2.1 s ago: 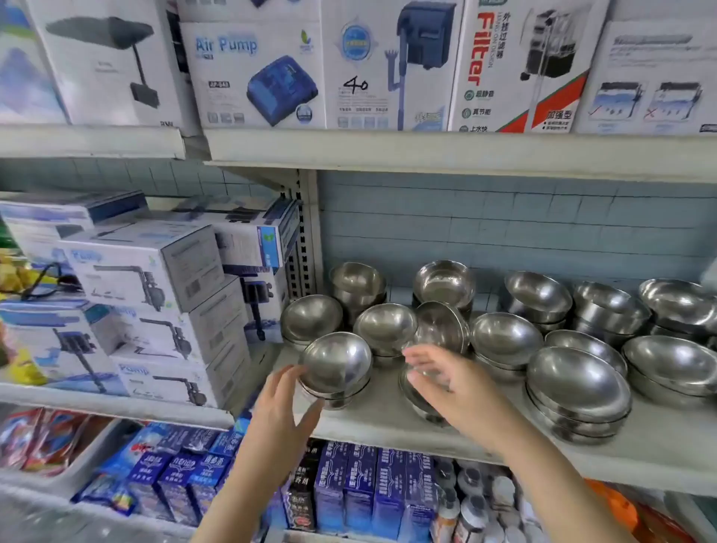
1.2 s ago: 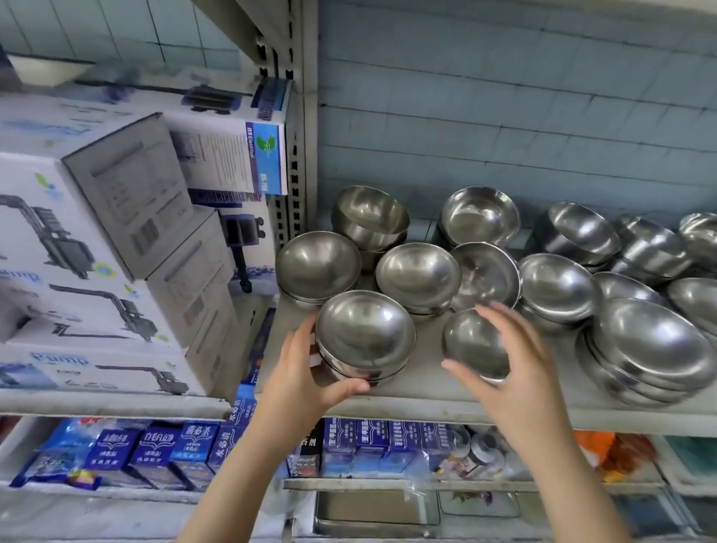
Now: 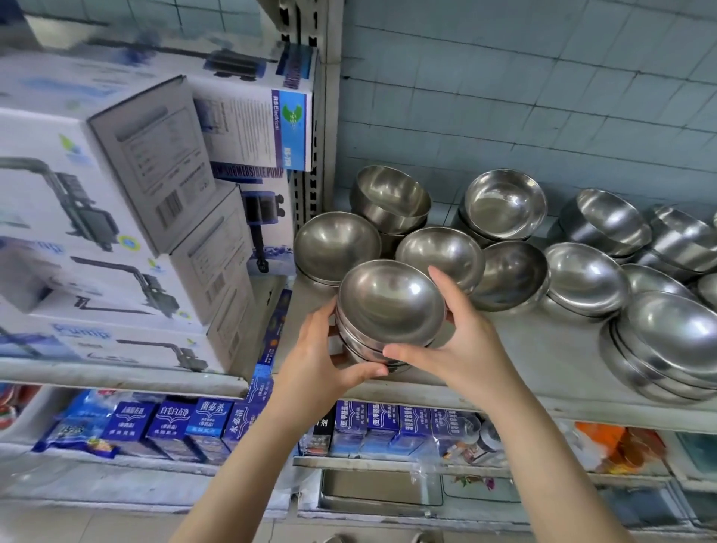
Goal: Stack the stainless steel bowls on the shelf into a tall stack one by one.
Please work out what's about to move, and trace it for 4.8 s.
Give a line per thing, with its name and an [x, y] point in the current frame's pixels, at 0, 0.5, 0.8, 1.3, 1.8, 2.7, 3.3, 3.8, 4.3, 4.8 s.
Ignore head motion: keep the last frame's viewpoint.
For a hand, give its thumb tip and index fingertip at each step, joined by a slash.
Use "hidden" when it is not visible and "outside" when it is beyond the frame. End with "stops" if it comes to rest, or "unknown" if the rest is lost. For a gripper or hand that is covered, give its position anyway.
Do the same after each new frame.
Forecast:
stainless steel bowl: [375, 366] [381, 365] [384, 366] [385, 365] [383, 365] [384, 366] [384, 366] [383, 364] [383, 360] [406, 347]
stainless steel bowl: [379, 353] [382, 354] [385, 355] [386, 354] [385, 356] [386, 353] [385, 355] [385, 353] [385, 350] [408, 337]
stainless steel bowl: [390, 305] [384, 308] [383, 307] [383, 307] [386, 341] [385, 340] [385, 342] [386, 340] [386, 338] [410, 325]
stainless steel bowl: [441, 256] [441, 256] [438, 262] [460, 241] [389, 289] [380, 292] [381, 293] [388, 327] [389, 326] [413, 315]
stainless steel bowl: [447, 292] [447, 292] [447, 292] [447, 292] [447, 292] [436, 272] [471, 235] [397, 280] [394, 279] [420, 270]
stainless steel bowl: [510, 275] [510, 275] [510, 275] [510, 275] [510, 275] [510, 275] [510, 275] [510, 275] [510, 275] [494, 281]
left hand: [389, 373]/[342, 295] [387, 376]/[335, 296] [385, 373]/[331, 300] [388, 375]/[333, 304] [395, 373]/[332, 305] [392, 375]/[334, 310] [391, 375]/[334, 310] [391, 376]/[335, 306] [390, 370]/[336, 304] [416, 362]/[363, 301]
right hand: [386, 354]/[426, 261] [458, 291]/[494, 225] [443, 301]/[471, 232] [469, 276]/[497, 219] [408, 345]/[432, 255] [450, 313]/[440, 239] [481, 276]/[481, 198] [402, 336]/[416, 221] [495, 292]/[524, 233] [481, 318]/[530, 259]

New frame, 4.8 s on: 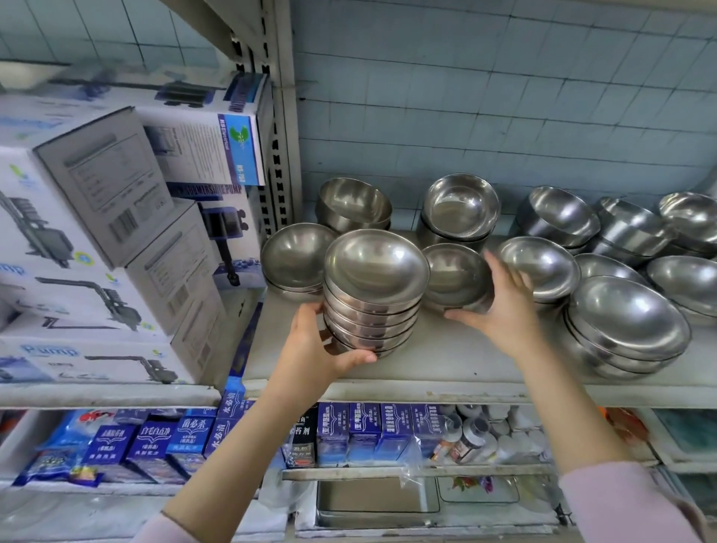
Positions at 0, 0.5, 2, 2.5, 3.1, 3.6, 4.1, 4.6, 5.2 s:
stainless steel bowl: [370, 345] [401, 325] [416, 289] [416, 289] hidden hidden hidden hidden hidden
stainless steel bowl: [371, 335] [403, 315] [419, 280] [419, 280] hidden hidden hidden hidden hidden
stainless steel bowl: [372, 324] [403, 305] [423, 269] [423, 269] hidden hidden hidden hidden hidden
stainless steel bowl: [374, 313] [406, 295] [426, 257] [426, 257] hidden hidden hidden hidden hidden
stainless steel bowl: [376, 271] [409, 253] [436, 223] stops
stainless steel bowl: [454, 278] [507, 327] [384, 325] [384, 324] [389, 342] [378, 353] [379, 354] [377, 355] [374, 358]
stainless steel bowl: [298, 256] [298, 256] [298, 256] [298, 264] [373, 289] [384, 314] [386, 314] [386, 314] [378, 344]
stainless steel bowl: [294, 293] [294, 293] [294, 293] [294, 293] [294, 293] [294, 293] [294, 293] [294, 270] [385, 302]
left hand: [378, 358]/[329, 305] [418, 335]/[362, 292] [320, 293]/[259, 254] [312, 286]/[266, 246] [362, 316]/[325, 261] [378, 351]/[345, 286] [341, 335]/[275, 264] [314, 294]/[268, 253] [382, 346]/[353, 264]
right hand: [443, 313]/[485, 254] [506, 374]/[540, 303] [387, 375]/[414, 301] [392, 376]/[413, 300] [394, 372]/[410, 303] [394, 372]/[415, 300] [394, 370]/[415, 305] [392, 375]/[420, 292] [391, 371]/[419, 293]

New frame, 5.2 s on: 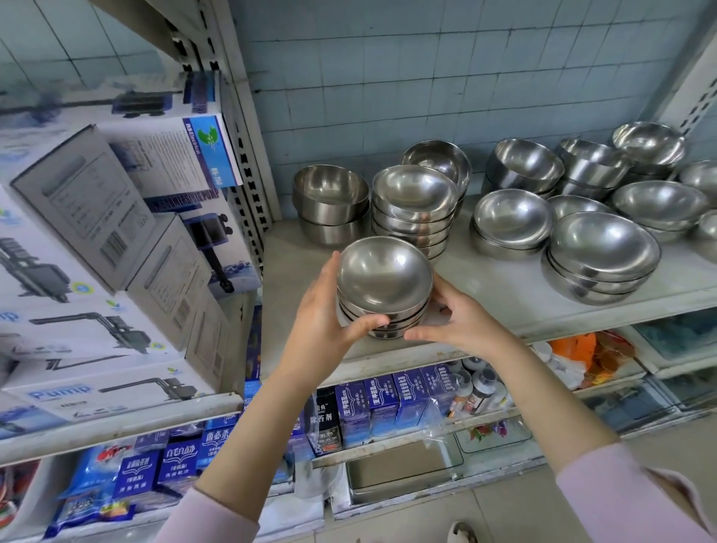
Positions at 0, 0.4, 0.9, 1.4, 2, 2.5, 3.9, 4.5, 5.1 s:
stainless steel bowl: [384, 330] [386, 330] [403, 328] [407, 329] [409, 331] [411, 331] [415, 330] [411, 333] hidden
stainless steel bowl: [384, 318] [386, 319] [401, 317] [402, 319] [402, 322] [408, 322] [409, 319] [407, 323] hidden
stainless steel bowl: [383, 277] [387, 280] [410, 278] [419, 278] [402, 307] [419, 311] [413, 283] [418, 314] hidden
stainless steel bowl: [604, 246] [604, 246] [604, 246] [608, 231] [418, 259] [404, 265] hidden [404, 299] [333, 289]
stainless steel bowl: [595, 282] [595, 282] [595, 282] [595, 282] [595, 282] [595, 282] [474, 230] [410, 256] [329, 244]
left hand: [391, 317]/[346, 245] [395, 328]/[325, 252] [421, 337]/[362, 276] [426, 334]/[366, 283] [418, 334]/[367, 288] [419, 333]/[362, 286] [426, 334]/[365, 293] [425, 332]/[359, 290] [344, 317]/[310, 278]
right hand: [403, 339]/[413, 262] [408, 338]/[418, 260] [575, 261]/[665, 208] [583, 261]/[644, 201] [415, 302]/[430, 214] [419, 302]/[430, 214] [466, 275]/[479, 180] [436, 280]/[442, 215] [409, 247]/[377, 252]

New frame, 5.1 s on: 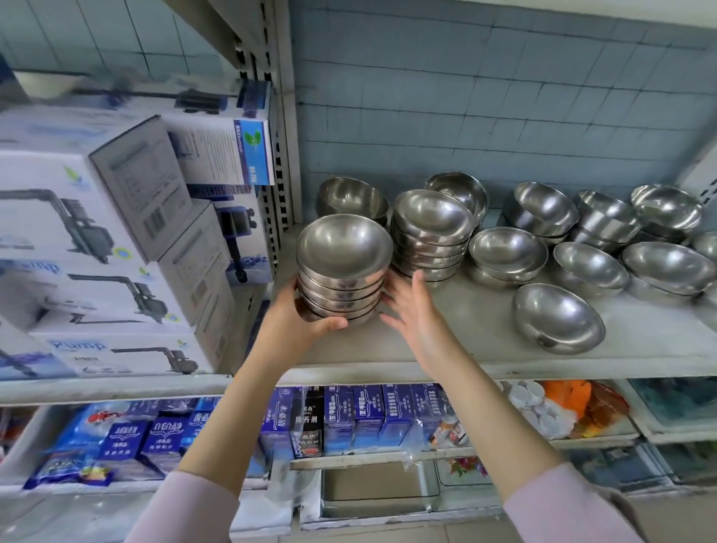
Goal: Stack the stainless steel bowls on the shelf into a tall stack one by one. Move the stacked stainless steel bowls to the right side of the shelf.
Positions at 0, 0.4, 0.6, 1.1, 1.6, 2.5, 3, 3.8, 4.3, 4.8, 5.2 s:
stainless steel bowl: [341, 294] [333, 267] [333, 267] hidden hidden hidden hidden hidden hidden hidden hidden
stainless steel bowl: [344, 252] [335, 229] stops
stainless steel bowl: [558, 318] [558, 318] [558, 318] [562, 317] [582, 310] [594, 339] [588, 336] [583, 340] [595, 339] [588, 339] [550, 328]
stainless steel bowl: [507, 253] [507, 253] [507, 253] [507, 253] [495, 249] [576, 302] [566, 304] [559, 334] [570, 332] [564, 333] [530, 321]
stainless steel bowl: [502, 281] [502, 281] [502, 281] [502, 281] [502, 281] [502, 281] [506, 262] [585, 294] [588, 293] [582, 293] [544, 285]
left hand: [346, 323]/[321, 280] [341, 299]/[319, 254] [336, 309]/[290, 271] [460, 325]/[446, 293] [531, 270]/[527, 272] [619, 335]/[610, 318] [520, 281]/[501, 288] [605, 307]/[591, 307] [613, 319]/[561, 271] [615, 321]/[554, 270] [563, 338]/[532, 285]
right hand: [417, 267]/[387, 267] [423, 273]/[404, 273] [501, 320]/[513, 307] [552, 342]/[611, 306] [612, 346]/[612, 285] [607, 344]/[609, 295] [610, 348]/[613, 299] [610, 346]/[595, 296] [622, 336]/[624, 285] [616, 333]/[597, 292] [637, 310]/[622, 275]

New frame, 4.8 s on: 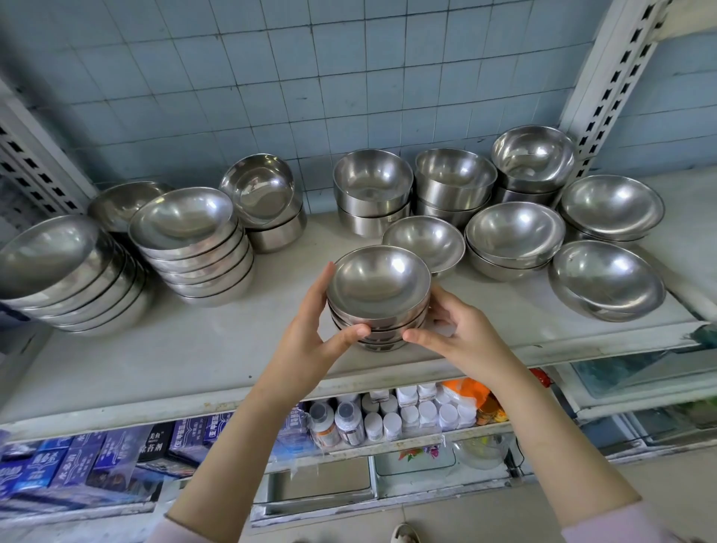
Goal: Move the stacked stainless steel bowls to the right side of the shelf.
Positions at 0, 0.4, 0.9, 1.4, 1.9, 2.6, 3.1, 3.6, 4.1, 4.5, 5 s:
stainless steel bowl: [380, 344] [352, 331] [321, 312] [320, 315] hidden hidden hidden hidden hidden hidden hidden
stainless steel bowl: [380, 333] [349, 320] [316, 301] [308, 304] hidden hidden hidden hidden hidden hidden hidden
stainless steel bowl: [379, 287] [349, 279] [317, 263] [320, 268] [322, 294] [331, 294] [328, 292] hidden hidden hidden hidden
stainless steel bowl: [425, 243] [425, 243] [421, 250] [329, 203] [321, 252] [330, 254] [329, 252] [333, 283] [330, 269] [314, 241] hidden
stainless steel bowl: [514, 234] [514, 234] [514, 234] [514, 234] [514, 234] [501, 237] [374, 210] [312, 241] [311, 230] [299, 208] [300, 207]
left hand: [372, 327]/[332, 265] [352, 345]/[325, 283] [330, 325]/[291, 274] [329, 326]/[286, 271] [328, 328]/[287, 273] [333, 328]/[290, 274] [332, 328]/[288, 272] [333, 329]/[293, 272] [334, 315]/[289, 266] [329, 282]/[277, 253] [471, 316]/[409, 267]
right hand: [399, 335]/[410, 279] [418, 305]/[429, 256] [426, 292]/[430, 281] [343, 246]/[345, 239] [324, 288]/[319, 267] [480, 273]/[484, 264] [380, 246]/[378, 236] [317, 277]/[316, 271] [358, 278]/[360, 245] [452, 308]/[458, 280] [582, 302]/[668, 259]

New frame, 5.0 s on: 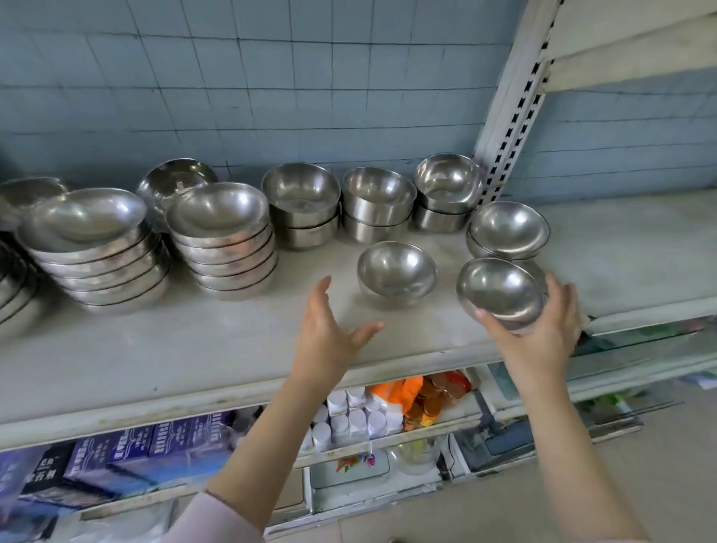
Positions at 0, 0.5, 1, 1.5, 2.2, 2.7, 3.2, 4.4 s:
stainless steel bowl: [397, 272] [397, 281] [399, 311] [405, 307] [404, 305] [402, 310] [402, 309] [392, 311]
stainless steel bowl: [501, 292] [504, 277] [402, 274] [399, 272] [397, 270] [392, 297] [403, 301] [394, 302]
stainless steel bowl: [509, 228] [509, 228] [509, 228] [509, 228] [512, 224] [410, 253] [396, 261] [393, 289]
stainless steel bowl: [496, 254] [496, 254] [496, 254] [496, 254] [496, 254] [496, 254] [496, 254] [404, 243]
left hand: [381, 325]/[329, 278] [394, 319]/[359, 278] stops
right hand: [478, 312]/[544, 276] [496, 308]/[539, 252] [410, 304]/[427, 238] [486, 249]/[536, 195] [499, 245]/[524, 213] [415, 287]/[429, 228] [430, 281]/[451, 212] [404, 276]/[438, 211]

